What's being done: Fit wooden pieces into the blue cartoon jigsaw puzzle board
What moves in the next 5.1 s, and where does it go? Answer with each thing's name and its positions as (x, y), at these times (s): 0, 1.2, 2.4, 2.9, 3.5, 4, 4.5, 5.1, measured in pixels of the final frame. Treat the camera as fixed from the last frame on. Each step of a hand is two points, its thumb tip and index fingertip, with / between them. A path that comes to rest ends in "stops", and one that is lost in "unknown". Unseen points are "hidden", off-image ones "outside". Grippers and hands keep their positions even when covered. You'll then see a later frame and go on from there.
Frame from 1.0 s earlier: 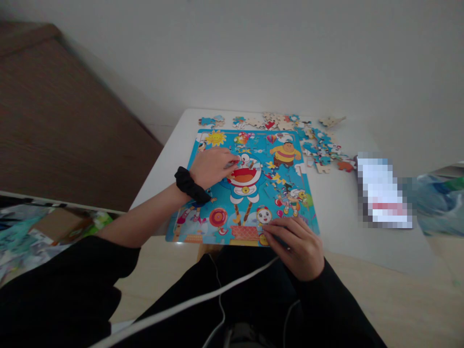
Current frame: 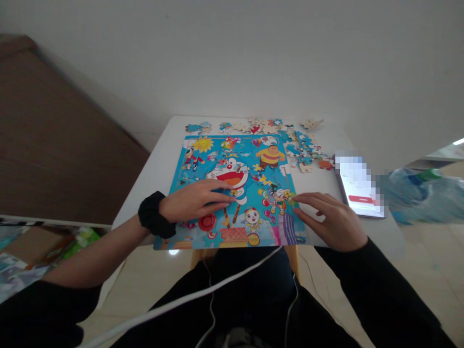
light blue puzzle piece: (205, 127) (205, 127) (205, 127) (205, 127) (206, 125) (207, 124) (202, 120) (261, 181)
blue puzzle piece with yellow and white print: (193, 129) (193, 129) (193, 129) (193, 129) hidden hidden (199, 125) (254, 179)
yellow patterned puzzle piece: (285, 195) (295, 204) (274, 191) hidden hidden hidden hidden hidden
bunch of colorful puzzle pieces: (232, 193) (204, 175) hidden hidden (208, 172) stops
left hand: (226, 205)/(236, 201) (203, 203)/(218, 187) (238, 197)/(248, 178) (224, 155)/(225, 138) (215, 131)/(212, 121) (214, 131)/(209, 125) (207, 120)/(204, 116) (267, 191)/(265, 184)
right hand: (296, 209)/(292, 201) (298, 213)/(291, 205) (285, 204)/(273, 200) (283, 217)/(269, 207) (283, 214)/(271, 203) (283, 214)/(272, 204) (283, 214)/(272, 204) (270, 191)/(263, 177)

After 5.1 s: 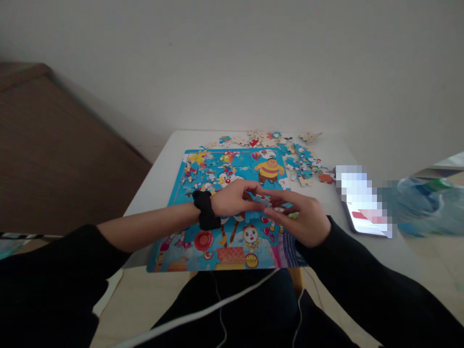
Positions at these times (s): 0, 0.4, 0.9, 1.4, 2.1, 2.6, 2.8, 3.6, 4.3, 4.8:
light blue puzzle piece: (260, 198) (251, 207) (249, 210) (254, 205) (251, 208) (256, 213) (262, 220) (265, 248) stops
blue puzzle piece with yellow and white print: (252, 196) (239, 201) (236, 214) (238, 211) (240, 211) (231, 210) (234, 209) stops
left hand: (266, 208)/(264, 200) (240, 209)/(245, 191) (228, 227)/(239, 211) (232, 224)/(239, 221) (234, 225)/(242, 215) (226, 222)/(227, 215) (229, 236)/(237, 227) (248, 262)/(257, 257) (247, 258)/(256, 253) (248, 258)/(256, 254)
right hand: (269, 209)/(262, 193) (265, 207)/(258, 205) (259, 215)/(254, 206) (260, 203)/(254, 197) (258, 212)/(250, 202) (261, 208)/(256, 204) (267, 218)/(266, 213) (273, 240)/(268, 238) (279, 249)/(269, 242) (273, 245)/(271, 243)

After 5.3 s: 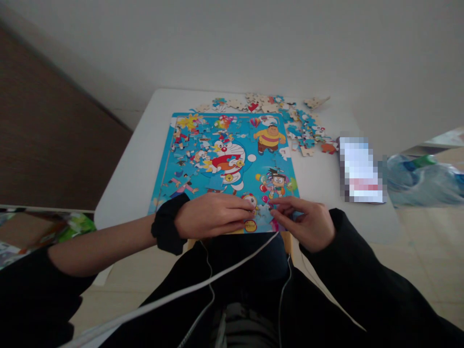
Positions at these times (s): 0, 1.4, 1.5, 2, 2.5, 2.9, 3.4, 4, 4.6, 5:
cream and blue puzzle piece: hidden hidden hidden (201, 106) (201, 105) (201, 105) (222, 138) (224, 135) hidden hidden
left hand: (246, 224)/(255, 220) (246, 245)/(258, 223) (247, 239)/(258, 224) (247, 229)/(257, 224) (210, 118)/(207, 113) (208, 108)/(197, 105) (223, 140)/(220, 142) (225, 140)/(228, 129) (221, 110)/(220, 99) (222, 111)/(220, 102)
right hand: (273, 212)/(269, 205) (263, 233)/(262, 217) (266, 233)/(263, 218) (271, 230)/(263, 220) (267, 231)/(262, 220) stops

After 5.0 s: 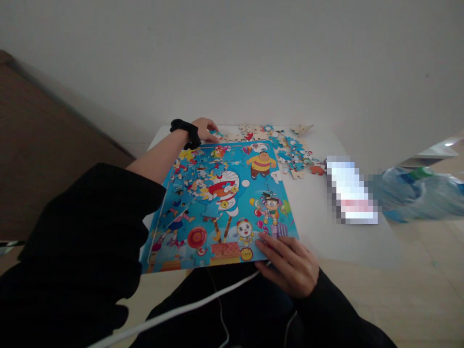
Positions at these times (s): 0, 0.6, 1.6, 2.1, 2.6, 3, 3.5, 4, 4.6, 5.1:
blue puzzle piece with green patch: (215, 133) (270, 237) (290, 223) (287, 209) (285, 208) (284, 208) (293, 208) (294, 205) (293, 205) (276, 213)
left hand: (219, 141)/(217, 133) (273, 230)/(269, 223) (221, 206)/(224, 198) (270, 226)/(280, 219) (270, 225)/(279, 218) (269, 225)/(279, 218) (269, 232)/(278, 224) (274, 246)/(277, 228) (277, 237)/(278, 232) (267, 212)/(261, 219)
right hand: (261, 259)/(259, 244) (275, 246)/(273, 227) (296, 225)/(297, 222) (292, 212)/(293, 206) (287, 209)/(292, 216) (288, 209)/(292, 220) (298, 209)/(303, 210) (303, 207)/(301, 197) (302, 209)/(301, 198) (281, 218)/(280, 204)

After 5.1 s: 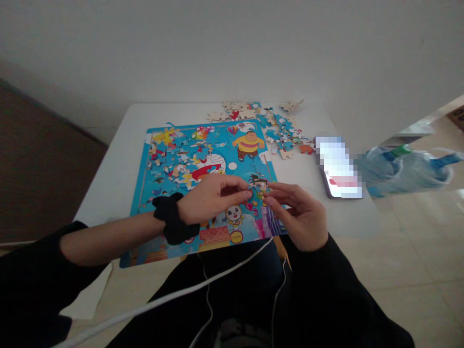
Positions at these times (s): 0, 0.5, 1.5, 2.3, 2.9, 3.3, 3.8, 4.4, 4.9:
blue puzzle piece with green patch: (262, 194) (253, 191) (248, 192) (247, 189) (246, 192) (248, 191) (247, 192) (233, 193) (234, 189)
left hand: (253, 194)/(248, 202) (247, 191)/(251, 190) (247, 203)/(244, 200) (250, 202)/(249, 181) (247, 200)/(248, 190) (248, 199)/(251, 192) (248, 202)/(251, 192) (240, 202)/(235, 193) (236, 194)/(235, 186)
right hand: (268, 199)/(267, 186) (265, 201)/(257, 188) (272, 197)/(263, 189) (268, 200)/(260, 185) (268, 199)/(261, 184) (267, 198)/(261, 184) (267, 198)/(261, 184) (270, 197)/(263, 184) (273, 197)/(265, 184)

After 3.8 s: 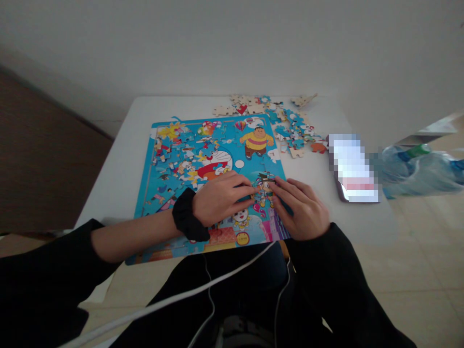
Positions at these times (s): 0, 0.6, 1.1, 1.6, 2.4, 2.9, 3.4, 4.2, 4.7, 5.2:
blue puzzle piece with green patch: (254, 191) (240, 192) (240, 188) (242, 188) (246, 190) (252, 190) (252, 195) (252, 195) (249, 197) (252, 193)
left hand: (255, 202)/(259, 192) (247, 202)/(242, 192) (243, 194)/(242, 185) (245, 194)/(249, 184) (248, 193)/(249, 184) (252, 194)/(255, 184) (253, 200)/(255, 191) (252, 203)/(254, 194) (250, 205)/(253, 194) (252, 199)/(254, 190)
right hand: (275, 199)/(269, 184) (278, 198)/(271, 184) (282, 198)/(274, 184) (280, 198)/(273, 185) (280, 198)/(271, 186) (280, 198)/(272, 185) (280, 199)/(272, 186) (282, 198)/(276, 185) (290, 193)/(282, 188) (288, 194)/(281, 188)

